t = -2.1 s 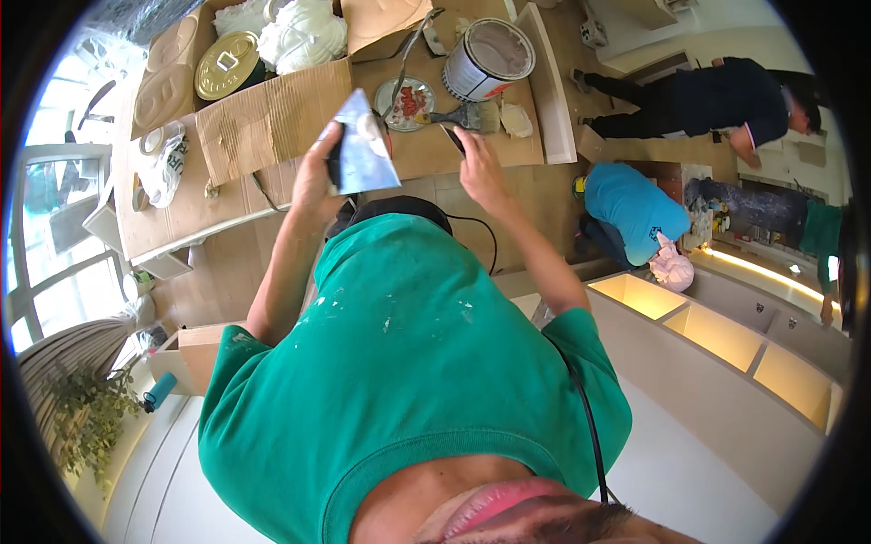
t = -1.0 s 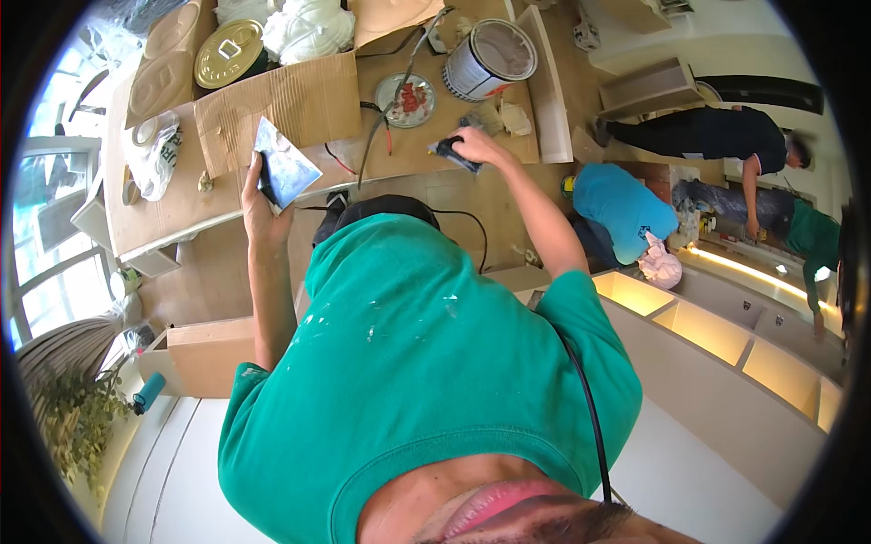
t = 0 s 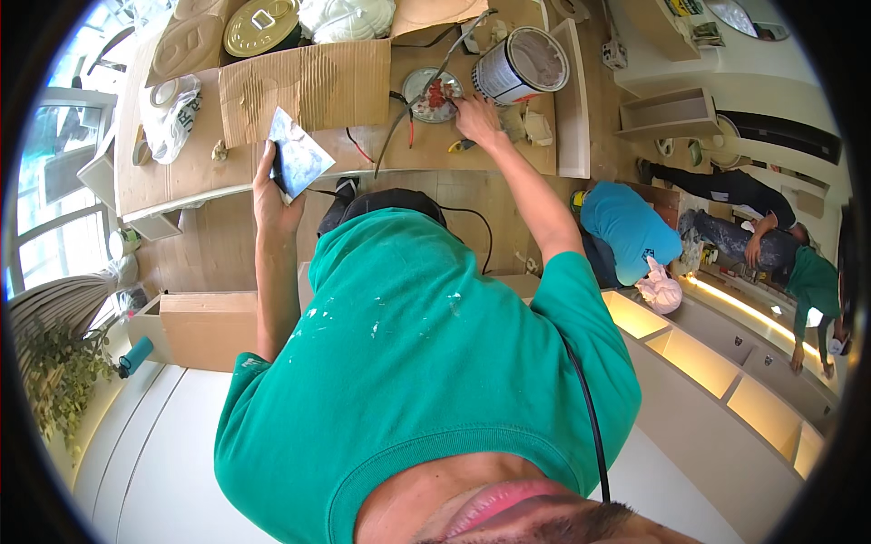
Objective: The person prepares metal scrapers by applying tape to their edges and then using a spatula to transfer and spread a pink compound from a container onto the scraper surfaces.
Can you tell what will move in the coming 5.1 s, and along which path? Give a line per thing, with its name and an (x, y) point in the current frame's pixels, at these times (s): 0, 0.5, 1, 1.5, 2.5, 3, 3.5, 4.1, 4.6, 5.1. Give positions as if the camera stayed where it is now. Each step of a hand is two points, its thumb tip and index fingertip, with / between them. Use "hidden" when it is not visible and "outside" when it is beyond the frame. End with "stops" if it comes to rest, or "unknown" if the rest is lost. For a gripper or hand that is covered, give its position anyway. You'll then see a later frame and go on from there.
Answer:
metal scraper with pale handle: (297, 156) (302, 152) (407, 110) (470, 111) (512, 115) (485, 149) (192, 202) (95, 305) (69, 302) (43, 287)
metal scraper with black handle: (453, 102) (471, 103) (502, 99) (565, 106) (590, 115) (567, 113) (273, 104) (104, 305) (49, 298) (43, 296)
left hand: (269, 145)/(281, 137) (273, 140)/(284, 133) (387, 77)/(403, 87) (466, 54)/(473, 73) (515, 46)/(531, 69) (460, 102)/(482, 115) (147, 221)/(168, 180) (79, 324)/(81, 299) (59, 325)/(59, 304) (35, 300)/(38, 286)
right hand: (462, 111)/(457, 100) (479, 105)/(467, 99) (547, 131)/(518, 99) (576, 151)/(551, 120) (593, 157)/(588, 122) (572, 135)/(565, 114) (298, 94)/(292, 59) (96, 299)/(87, 290) (45, 292)/(42, 288) (38, 292)/(35, 286)

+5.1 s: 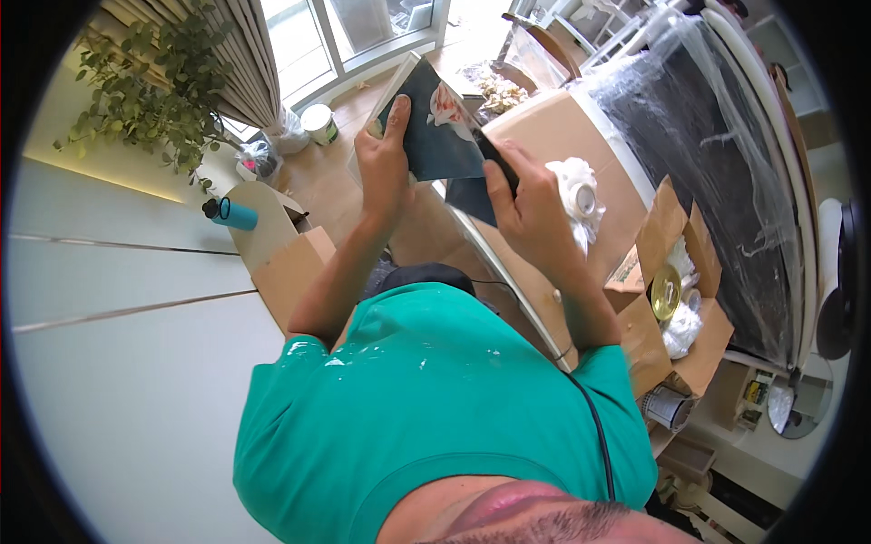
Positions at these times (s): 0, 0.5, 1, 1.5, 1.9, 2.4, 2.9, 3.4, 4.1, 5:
metal scraper with pale handle: (433, 131) (357, 45) outside outside (361, 22) (359, 16) outside outside outside outside
metal scraper with black handle: (483, 184) (423, 80) outside outside (369, 7) (355, 10) outside outside outside outside
left hand: (403, 101)/(415, 101) (330, 27)/(351, 30) outside outside outside/(380, 11) outside/(385, 13) outside outside outside outside
right hand: (493, 169)/(484, 144) (420, 59)/(406, 69) outside outside (356, 10)/(372, 11) (333, 33)/(331, 5) outside outside outside outside

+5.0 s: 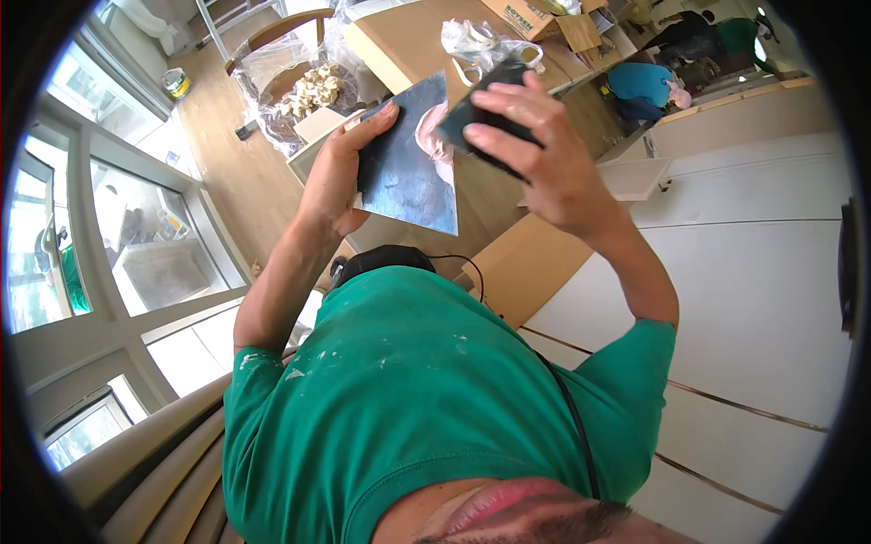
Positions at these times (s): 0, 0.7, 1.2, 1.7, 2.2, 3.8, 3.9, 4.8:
metal scraper with pale handle: (408, 163) (405, 114) (419, 99) (444, 99) (436, 70) (459, 100) (456, 98) (440, 140)
metal scraper with black handle: (493, 120) (518, 94) (495, 107) (487, 154) (513, 113) (554, 79) (545, 86) (548, 102)
left hand: (389, 106)/(410, 117) (366, 79)/(388, 73) (394, 62)/(393, 63) (424, 52)/(425, 68) (397, 58)/(407, 86) (443, 60)/(450, 65) (444, 59)/(452, 65) (428, 88)/(444, 95)
right hand: (508, 156)/(466, 141) (543, 110)/(527, 81) (508, 117)/(499, 79) (497, 137)/(487, 109) (552, 103)/(535, 97) (579, 124)/(540, 102) (576, 128)/(536, 107) (547, 143)/(519, 123)

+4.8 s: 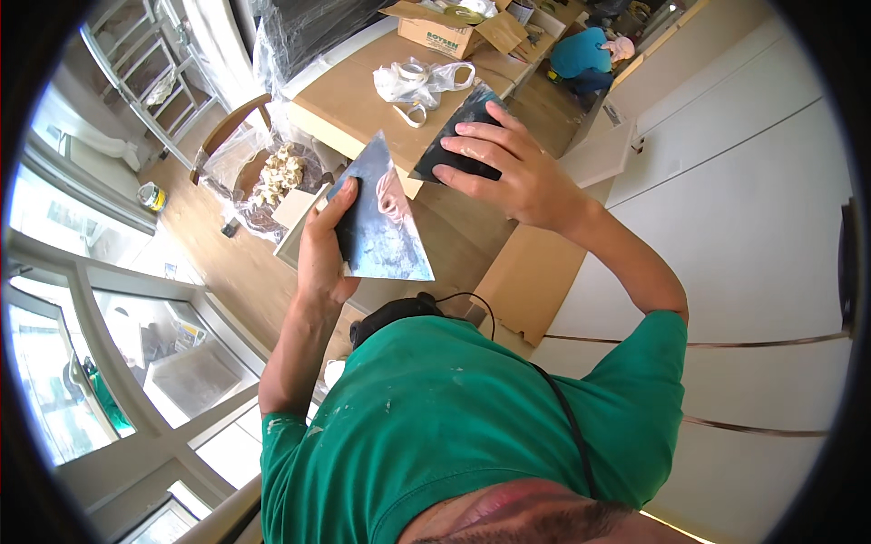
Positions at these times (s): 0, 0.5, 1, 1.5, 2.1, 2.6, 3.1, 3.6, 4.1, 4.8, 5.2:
metal scraper with pale handle: (378, 220) (359, 178) (377, 175) (368, 176) (417, 225) (386, 209) (399, 212) (379, 221) (376, 217) (393, 216) (394, 207)
metal scraper with black handle: (463, 143) (465, 128) (450, 170) (476, 203) (465, 167) (432, 249) (470, 151) (469, 143) (462, 161) (472, 157) (484, 147)
left hand: (349, 179)/(368, 174) (319, 157)/(340, 146) (339, 149)/(347, 153) (323, 155)/(328, 151) (387, 187)/(391, 217) (360, 173)/(391, 174) (369, 172)/(387, 179) (343, 171)/(369, 178) (352, 169)/(371, 175) (355, 156)/(383, 163) (353, 158)/(384, 161)
right hand: (478, 182)/(441, 177) (484, 157)/(470, 126) (468, 178)/(451, 148) (493, 191)/(476, 176) (509, 153)/(492, 142) (446, 280)/(430, 284) (506, 175)/(462, 175) (500, 161)/(450, 159) (497, 179)/(451, 183) (517, 179)/(459, 178) (503, 178)/(470, 176)

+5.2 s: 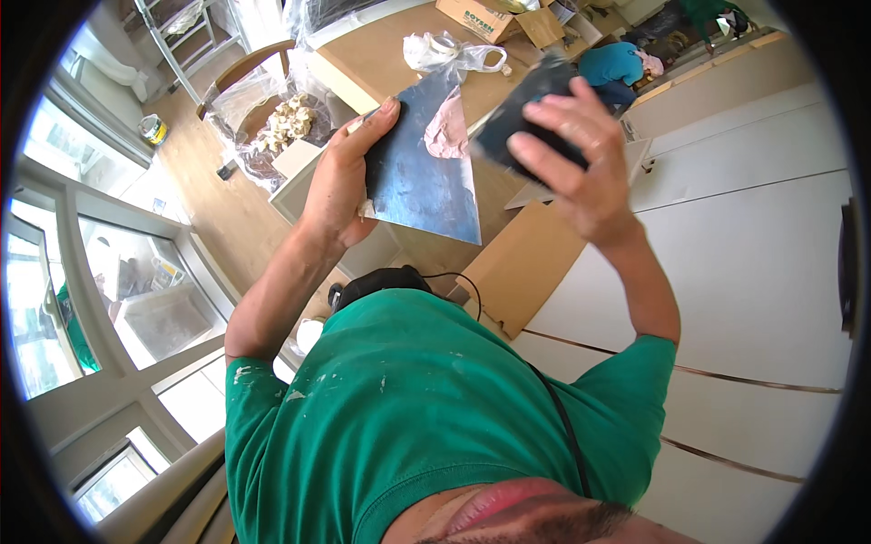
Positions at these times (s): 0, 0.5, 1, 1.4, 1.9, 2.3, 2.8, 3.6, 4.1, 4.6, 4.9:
metal scraper with pale handle: (422, 163) (404, 108) (410, 114) (426, 116) (436, 119) (412, 104) (413, 115) (432, 122) (406, 103) (435, 123) (413, 109)
metal scraper with black handle: (531, 122) (546, 108) (504, 124) (498, 141) (494, 182) (532, 126) (526, 130) (494, 156) (525, 160) (478, 114) (471, 119)
left hand: (392, 103)/(420, 115) (358, 80)/(377, 75) (367, 81)/(371, 83) (385, 80)/(396, 82) (417, 68)/(423, 79) (365, 68)/(382, 67) (373, 88)/(385, 86) (397, 85)/(408, 84) (364, 66)/(386, 66) (385, 91)/(412, 86) (380, 109)/(401, 96)
right hand: (541, 159)/(513, 147) (586, 118)/(579, 76) (508, 148)/(503, 104) (499, 167)/(495, 118) (495, 183)/(492, 139) (544, 138)/(532, 105) (527, 163)/(531, 116) (494, 180)/(490, 125) (531, 143)/(513, 160) (494, 126)/(474, 121) (492, 144)/(457, 123)

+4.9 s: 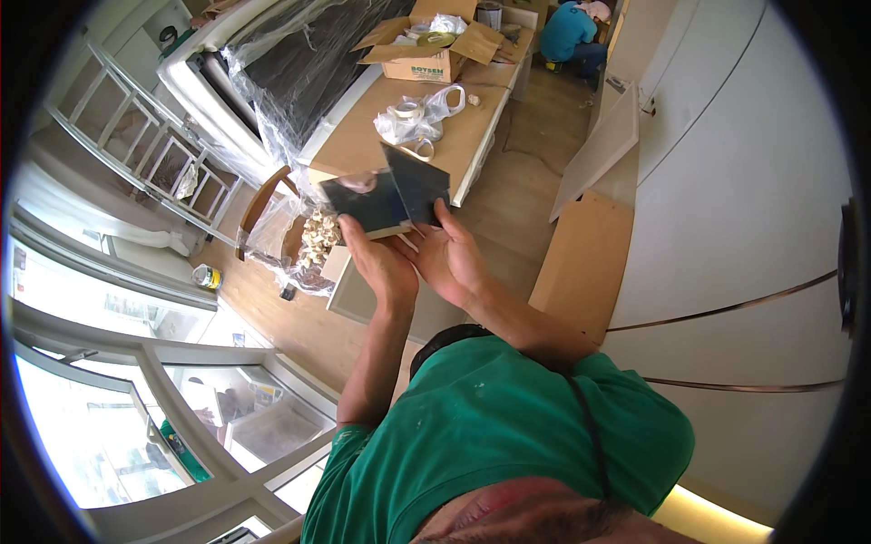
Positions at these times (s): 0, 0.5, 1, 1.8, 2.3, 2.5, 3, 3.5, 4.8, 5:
metal scraper with pale handle: (367, 204) (429, 197) (481, 193) (498, 193) (507, 191) (466, 194) (459, 201) (433, 184) (367, 227) (400, 242)
metal scraper with black handle: (418, 185) (468, 182) (511, 182) (528, 188) (541, 187) (499, 181) (492, 182) (474, 160) (437, 221) (451, 220)
left hand: (339, 221)/(356, 197) (197, 458)/(465, 350) (335, 315)/(511, 178) (236, 236)/(357, 130) (307, 324)/(366, 215) (329, 342)/(346, 248) (302, 311)/(312, 231) (92, 281)/(120, 189) (346, 242)/(366, 254) (387, 250)/(397, 266)
right hand: (446, 196)/(410, 194) (532, 197)/(511, 191) (534, 203)/(511, 193) (546, 202)/(530, 200) (556, 208)/(539, 200) (523, 198)/(502, 190) (515, 196)/(492, 189) (496, 177)/(469, 171) (454, 211)/(459, 216) (462, 211)/(465, 212)

